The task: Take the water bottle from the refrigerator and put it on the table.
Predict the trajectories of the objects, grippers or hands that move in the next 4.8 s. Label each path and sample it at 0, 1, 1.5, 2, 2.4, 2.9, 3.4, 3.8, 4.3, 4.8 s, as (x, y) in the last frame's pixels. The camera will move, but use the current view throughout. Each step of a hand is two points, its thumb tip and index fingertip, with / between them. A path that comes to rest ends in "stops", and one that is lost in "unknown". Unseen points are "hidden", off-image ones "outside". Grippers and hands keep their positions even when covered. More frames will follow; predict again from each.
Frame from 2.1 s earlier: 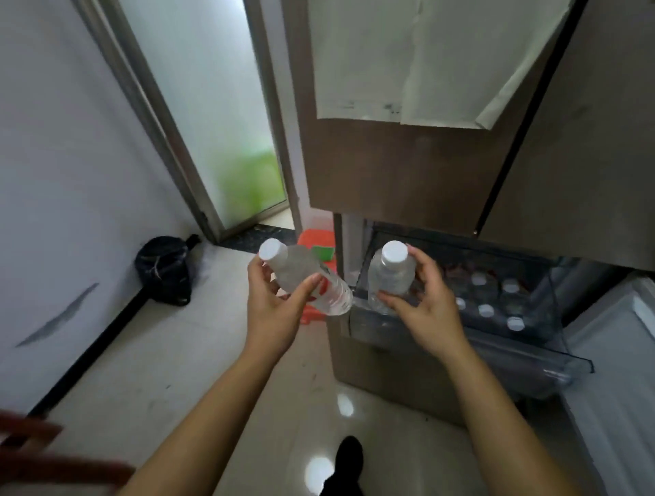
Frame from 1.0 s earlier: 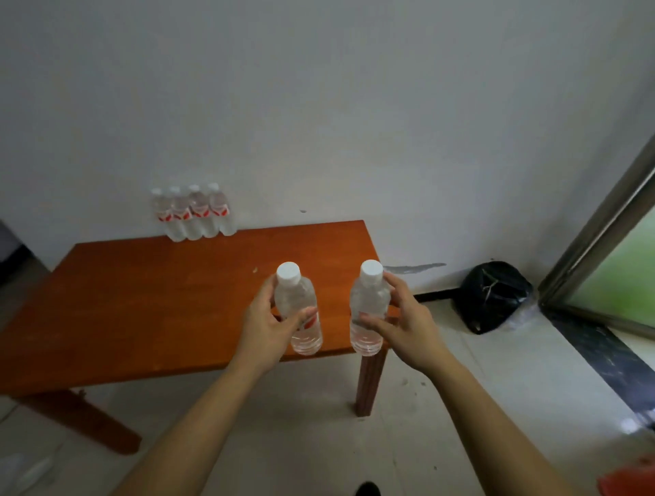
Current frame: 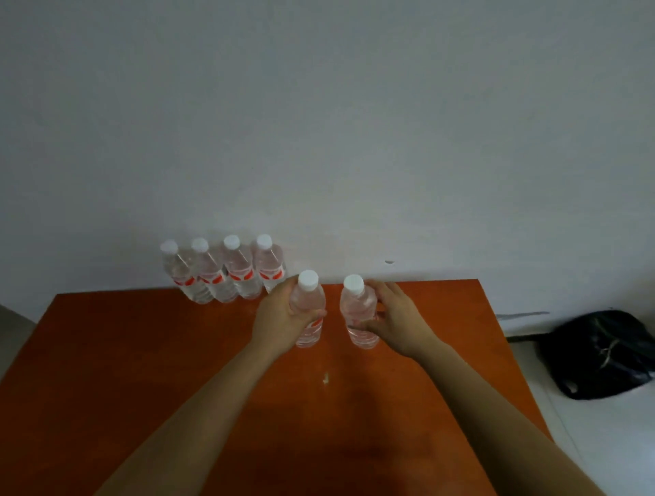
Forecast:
clear water bottle with white cap: (308, 309) (303, 259) (298, 263) (298, 263) (298, 263) hidden hidden hidden hidden hidden
clear water bottle with white cap: (359, 311) (330, 260) (328, 265) (328, 265) (328, 265) hidden hidden hidden hidden hidden
left hand: (327, 313)/(311, 283) (309, 258)/(298, 235) (311, 261)/(297, 238) (438, 263)/(414, 201) outside unknown
right hand: (351, 325)/(361, 283) (333, 268)/(337, 240) (366, 257)/(377, 233) (537, 278)/(580, 232) outside unknown

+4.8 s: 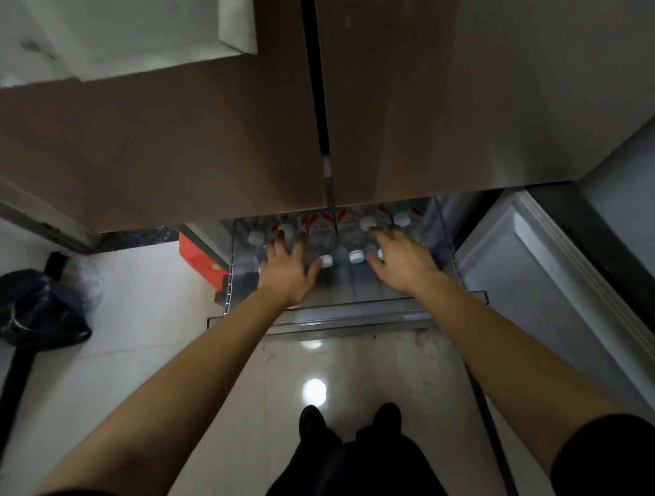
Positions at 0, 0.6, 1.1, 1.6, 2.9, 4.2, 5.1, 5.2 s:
clear water bottle with white cap: (287, 224) (289, 235) (295, 232) (289, 248) (283, 261) hidden hidden hidden
clear water bottle with white cap: (365, 216) (372, 227) (370, 230) (365, 259) (363, 261) hidden hidden hidden
left hand: (319, 258)/(302, 230) (313, 266)/(307, 244) (311, 263)/(306, 244) (305, 244)/(298, 235) (306, 274)/(280, 238) unknown
right hand: (367, 254)/(374, 227) (358, 257)/(357, 241) (368, 257)/(366, 244) (354, 263)/(368, 240) (351, 286)/(363, 238) unknown

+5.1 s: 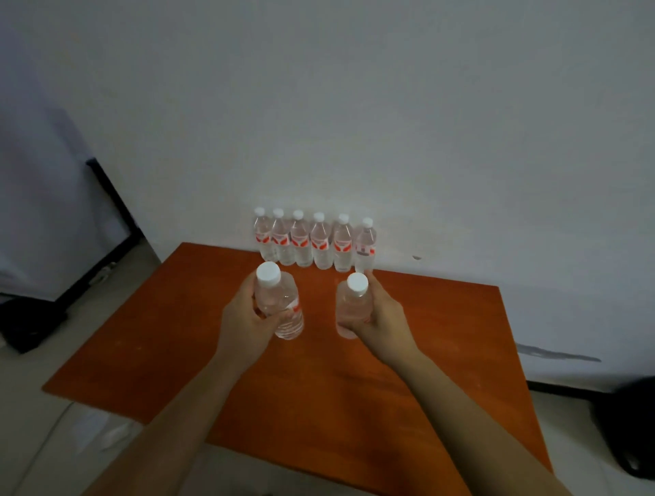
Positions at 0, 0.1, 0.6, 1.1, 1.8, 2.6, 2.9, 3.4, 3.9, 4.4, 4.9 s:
clear water bottle with white cap: (278, 301) (277, 289) (284, 259) (306, 259) (300, 247) stops
clear water bottle with white cap: (353, 305) (342, 294) (313, 263) (324, 256) stops
left hand: (293, 313)/(271, 273) (288, 295)/(271, 258) (280, 253)/(277, 230) (301, 251)/(297, 231) (313, 214)/(311, 200) unknown
right hand: (340, 321)/(358, 270) (328, 303)/(343, 264) (297, 261)/(314, 240) (309, 253)/(327, 237) (352, 238)/(370, 223) unknown

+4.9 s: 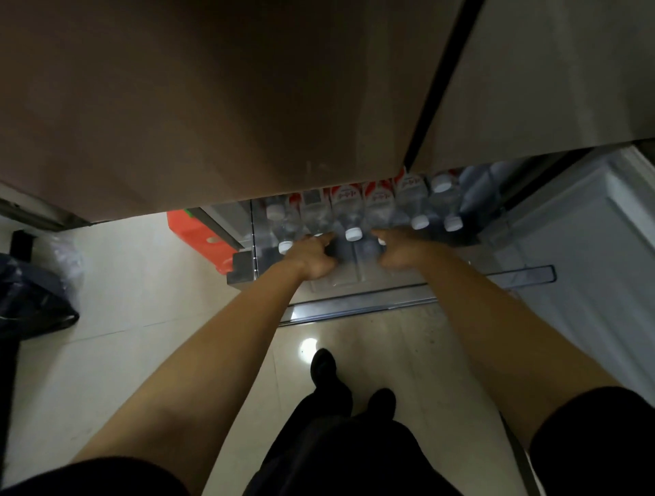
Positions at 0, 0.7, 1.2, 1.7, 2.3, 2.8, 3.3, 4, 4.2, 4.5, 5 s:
clear water bottle with white cap: (316, 213) (318, 245) (329, 249) (316, 253) outside hidden hidden hidden hidden hidden hidden
clear water bottle with white cap: (379, 208) (400, 222) (405, 242) (409, 240) outside hidden hidden hidden hidden hidden hidden
left hand: (337, 256)/(336, 232) (318, 238)/(310, 223) (351, 257)/(318, 220) (340, 256)/(302, 233) outside unknown
right hand: (379, 258)/(368, 233) (398, 213)/(395, 206) (387, 249)/(414, 211) (386, 254)/(418, 214) (192, 429)/(187, 343) unknown

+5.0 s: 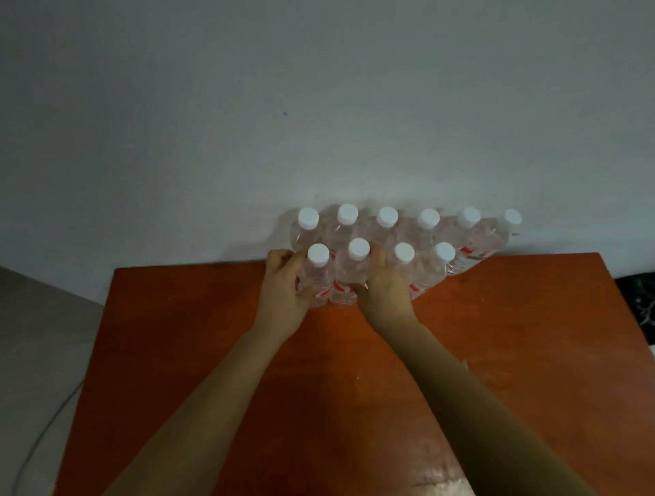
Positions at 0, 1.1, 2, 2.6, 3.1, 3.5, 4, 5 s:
left hand: (323, 282)/(310, 247) outside unknown
right hand: (355, 286)/(364, 252) outside unknown

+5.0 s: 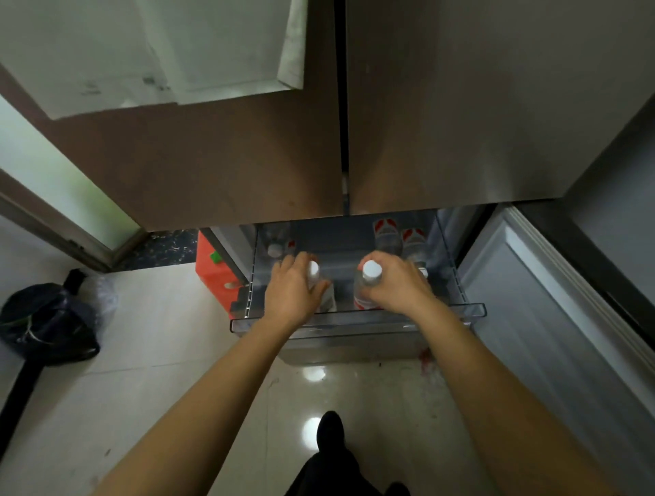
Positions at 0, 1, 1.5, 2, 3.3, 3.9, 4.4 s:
clear water bottle with white cap: (319, 286) (301, 270) (106, 452) hidden hidden hidden hidden
clear water bottle with white cap: (367, 283) (383, 258) (256, 359) outside hidden hidden hidden
left hand: (327, 282)/(314, 262) (325, 277)/(288, 241) (153, 431)/(80, 407) unknown
right hand: (360, 286)/(360, 270) (358, 272)/(392, 228) (223, 400)/(243, 317) outside unknown

